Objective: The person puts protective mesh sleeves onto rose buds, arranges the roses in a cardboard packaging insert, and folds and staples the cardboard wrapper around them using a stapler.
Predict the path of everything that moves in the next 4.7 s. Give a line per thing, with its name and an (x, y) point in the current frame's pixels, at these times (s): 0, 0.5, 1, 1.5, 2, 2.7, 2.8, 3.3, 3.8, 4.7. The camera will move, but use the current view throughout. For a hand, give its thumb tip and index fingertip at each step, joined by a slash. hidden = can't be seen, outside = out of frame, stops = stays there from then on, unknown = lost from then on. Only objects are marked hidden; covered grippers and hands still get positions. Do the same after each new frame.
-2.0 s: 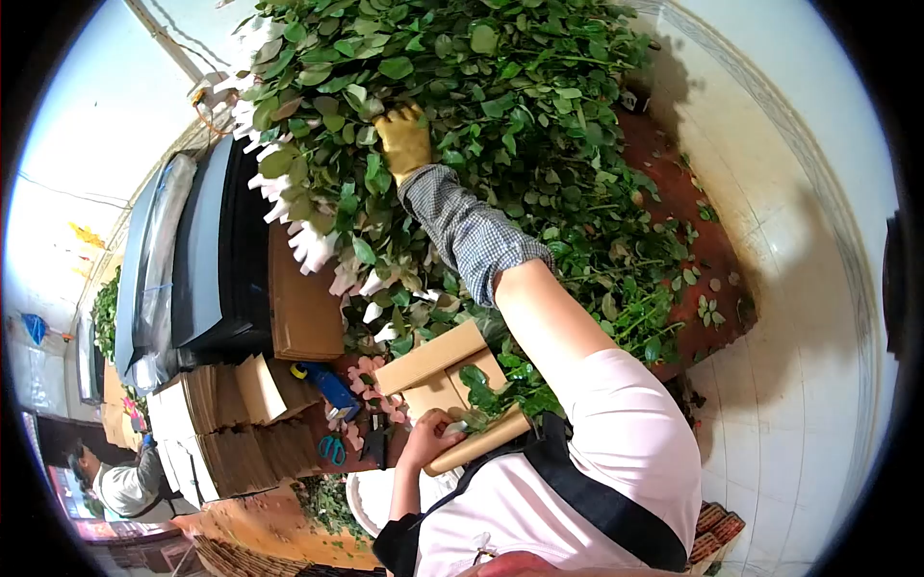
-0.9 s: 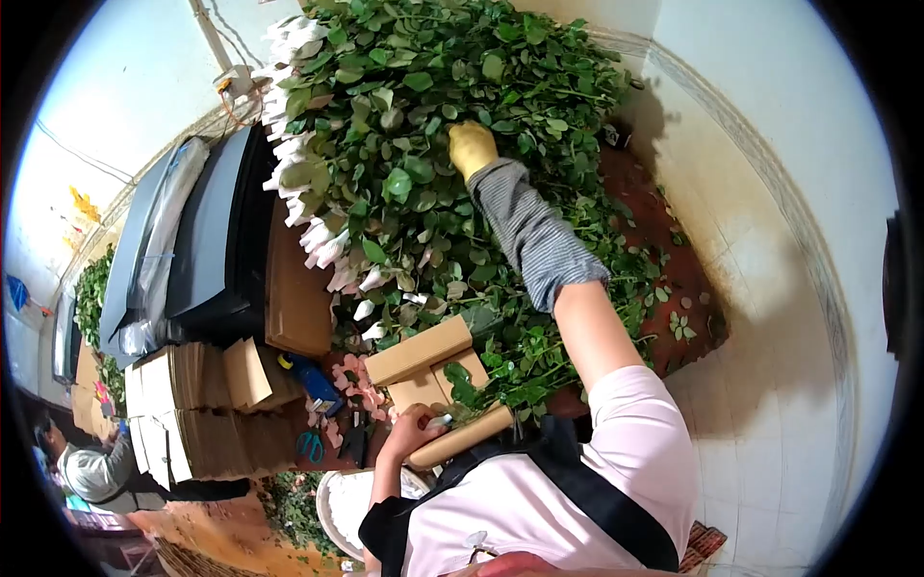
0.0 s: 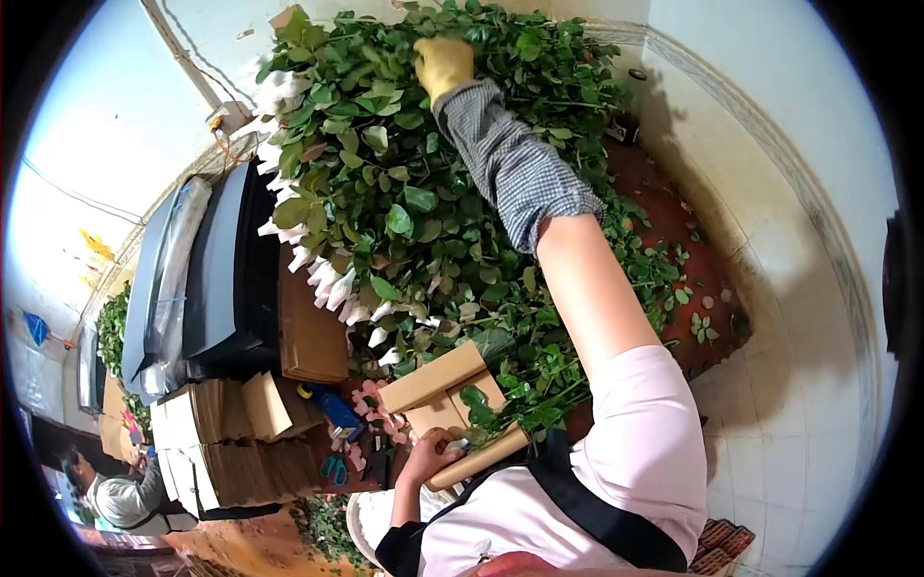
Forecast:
leafy rose stem: (411, 69) (425, 116) (440, 298) (509, 385) (540, 402) (524, 411) (524, 411) hidden hidden hidden
left hand: (462, 454)/(452, 441) (460, 452)/(452, 440) (445, 446)/(442, 431) stops
right hand: (417, 57)/(421, 54) (454, 140)/(440, 125) (530, 296)/(514, 287) (553, 377)/(541, 374) (568, 392)/(559, 378) (540, 376)/(525, 373) (540, 390)/(525, 385) (521, 402)/(513, 388) (463, 178)/(453, 155) (421, 77)/(423, 46)

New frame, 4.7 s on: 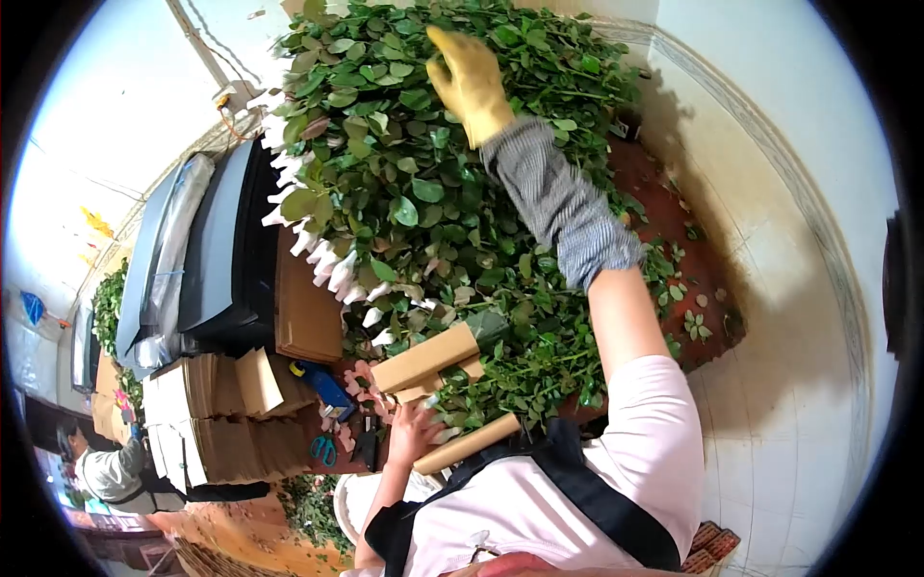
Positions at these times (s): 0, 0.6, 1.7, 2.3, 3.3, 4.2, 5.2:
leafy rose stem: (426, 40) (403, 25) (519, 357) (512, 310) stops
leafy rose stem: hidden hidden hidden hidden (442, 44) (400, 63) (529, 261)
right hand: (428, 61)/(431, 31) outside (564, 345)/(554, 347) (526, 260)/(519, 237) (460, 45)/(457, 26) (430, 64)/(432, 65) (561, 259)/(549, 240)

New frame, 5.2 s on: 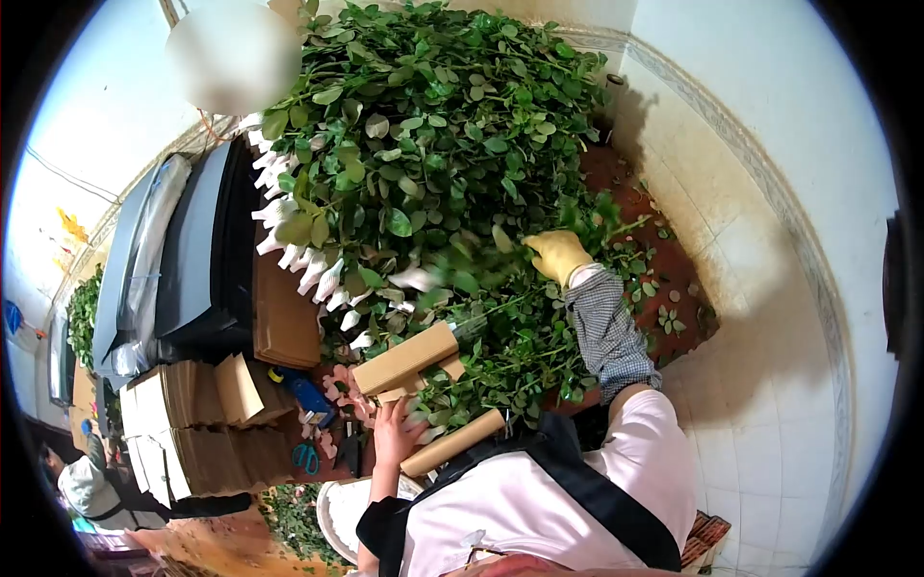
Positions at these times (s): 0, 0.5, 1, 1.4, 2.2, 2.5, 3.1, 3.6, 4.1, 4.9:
leafy rose stem: (505, 260) (529, 287) (529, 287) (529, 287) (529, 287) (529, 287) hidden hidden hidden hidden
leafy rose stem: hidden (407, 67) (426, 190) (384, 109) (519, 13) (533, 196) (528, 270) stops
leafy rose stem: hidden hidden hidden hidden hidden (418, 75) (428, 76) (409, 107) (501, 354) (487, 365)
right hand: (537, 257)/(525, 239) (404, 73)/(393, 62) (500, 165)/(482, 167) (476, 115)/(460, 90) (584, 32)/(569, 1) (579, 200)/(583, 182) (447, 88)/(444, 81) (523, 125)/(502, 101) (557, 336)/(545, 331) (412, 396)/(393, 380)

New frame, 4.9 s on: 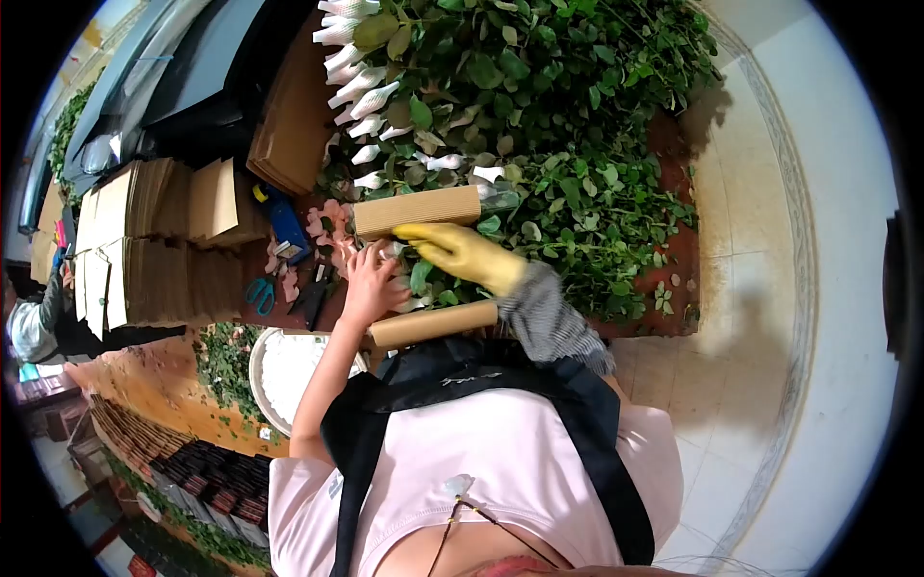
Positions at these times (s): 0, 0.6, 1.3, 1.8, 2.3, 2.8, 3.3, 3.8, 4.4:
leafy rose stem: hidden hidden outside outside (571, 99) (519, 230) (511, 250) (499, 257) (479, 232)
white mesh sleeve: hidden hidden hidden outside (455, 121) (339, 255) (379, 241) (391, 240) (391, 240)
left hand: (402, 291)/(395, 262) (401, 289)/(394, 257) (406, 292)/(394, 259) (410, 293)/(397, 263) (408, 291)/(396, 262) (409, 290)/(398, 259) (411, 290)/(405, 259) (407, 287)/(405, 255) (383, 293)/(378, 310)
right hand: (418, 255)/(402, 230) (469, 258)/(472, 233) (568, 137)/(571, 107) outside (707, 87)/(705, 85) (665, 240)/(664, 227) (588, 281)/(588, 276) (520, 276)/(528, 260) (420, 302)/(433, 296)

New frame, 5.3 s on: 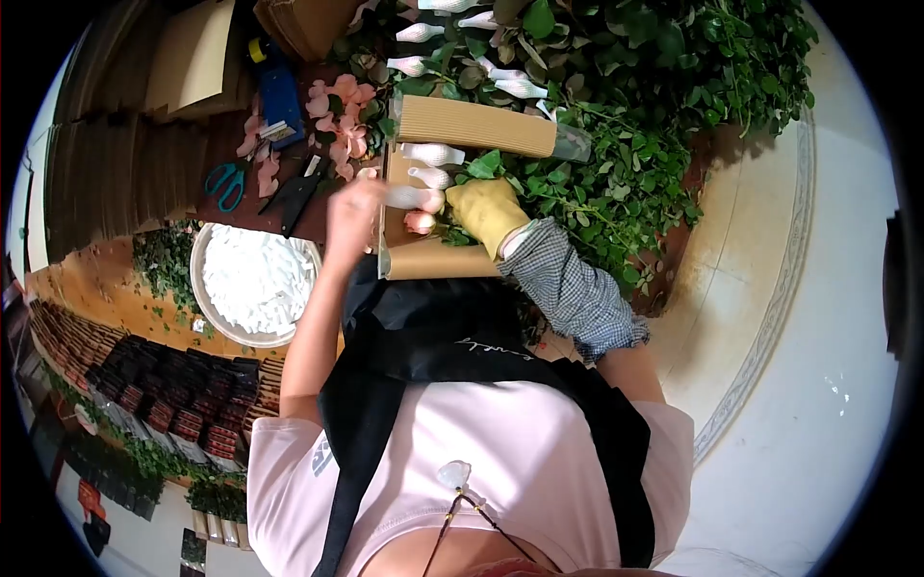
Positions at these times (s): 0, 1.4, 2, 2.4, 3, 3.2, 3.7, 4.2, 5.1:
leafy rose stem: (549, 180) (549, 180) (549, 180) (549, 180) (549, 180) (549, 180) (543, 194) (546, 197) (570, 221)
white mesh sleeve: (361, 195) (341, 205) (270, 299) hidden hidden hidden hidden hidden hidden
white mesh sleeve: (409, 198) (365, 239) (270, 300) hidden hidden hidden hidden hidden hidden
white mesh sleeve: (429, 176) (379, 200) (260, 280) hidden hidden hidden hidden hidden hidden
white mesh sleeve: (430, 153) (430, 153) (277, 253) hidden hidden hidden hidden hidden hidden
left hand: (379, 189)/(383, 196) (356, 186)/(357, 191) (266, 266)/(256, 268) (317, 240)/(314, 231) (469, 261)/(445, 252) (450, 238)/(437, 234) (442, 224)/(431, 208) (421, 196)/(418, 186) (408, 174)/(400, 158)
right hand: (461, 208)/(461, 206) (465, 172)/(478, 168) (469, 164)/(481, 163) (468, 169)/(479, 162) (437, 221)/(449, 215) (444, 212)/(450, 209) (459, 192)/(459, 175) (442, 186)/(452, 174) (452, 201)/(455, 163)

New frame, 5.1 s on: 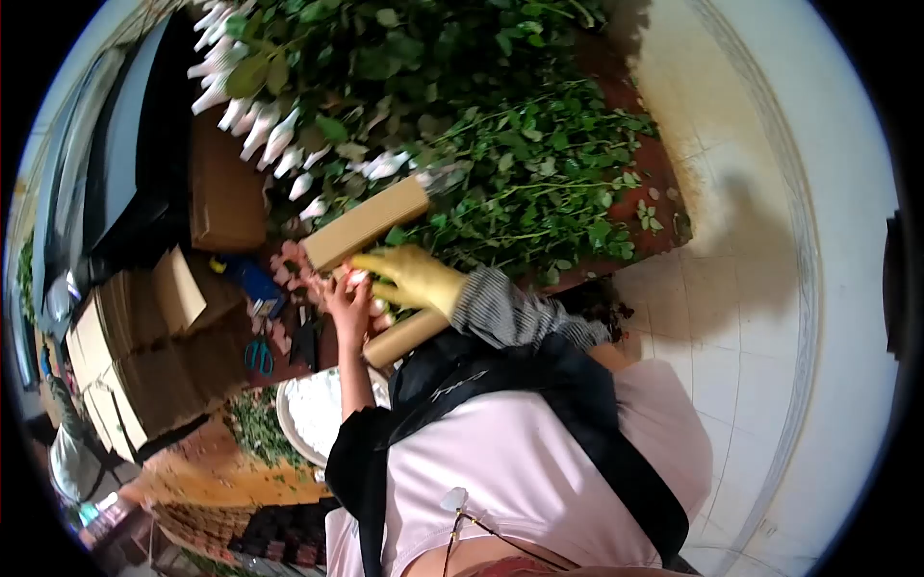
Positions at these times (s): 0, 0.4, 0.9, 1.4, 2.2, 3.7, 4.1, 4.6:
small cardboard insert: (178, 288) (178, 288) (178, 288) (158, 285) (377, 296) (363, 278) stops
leafy rose stem: hidden hidden hidden hidden hidden (472, 260) (493, 280) (487, 277)
left hand: (364, 283)/(354, 275) (369, 281)/(349, 273) (273, 313)/(281, 308) (187, 294)/(151, 297) (368, 287)/(346, 297) (368, 288)/(370, 288) (393, 314)/(391, 306) (397, 315)/(396, 302)
right hand: (375, 288)/(356, 263) (475, 342)/(466, 332) (393, 287)/(360, 257) (393, 286)/(366, 257) (396, 294)/(367, 263) (495, 263)/(488, 259) (497, 258)/(474, 244) outside

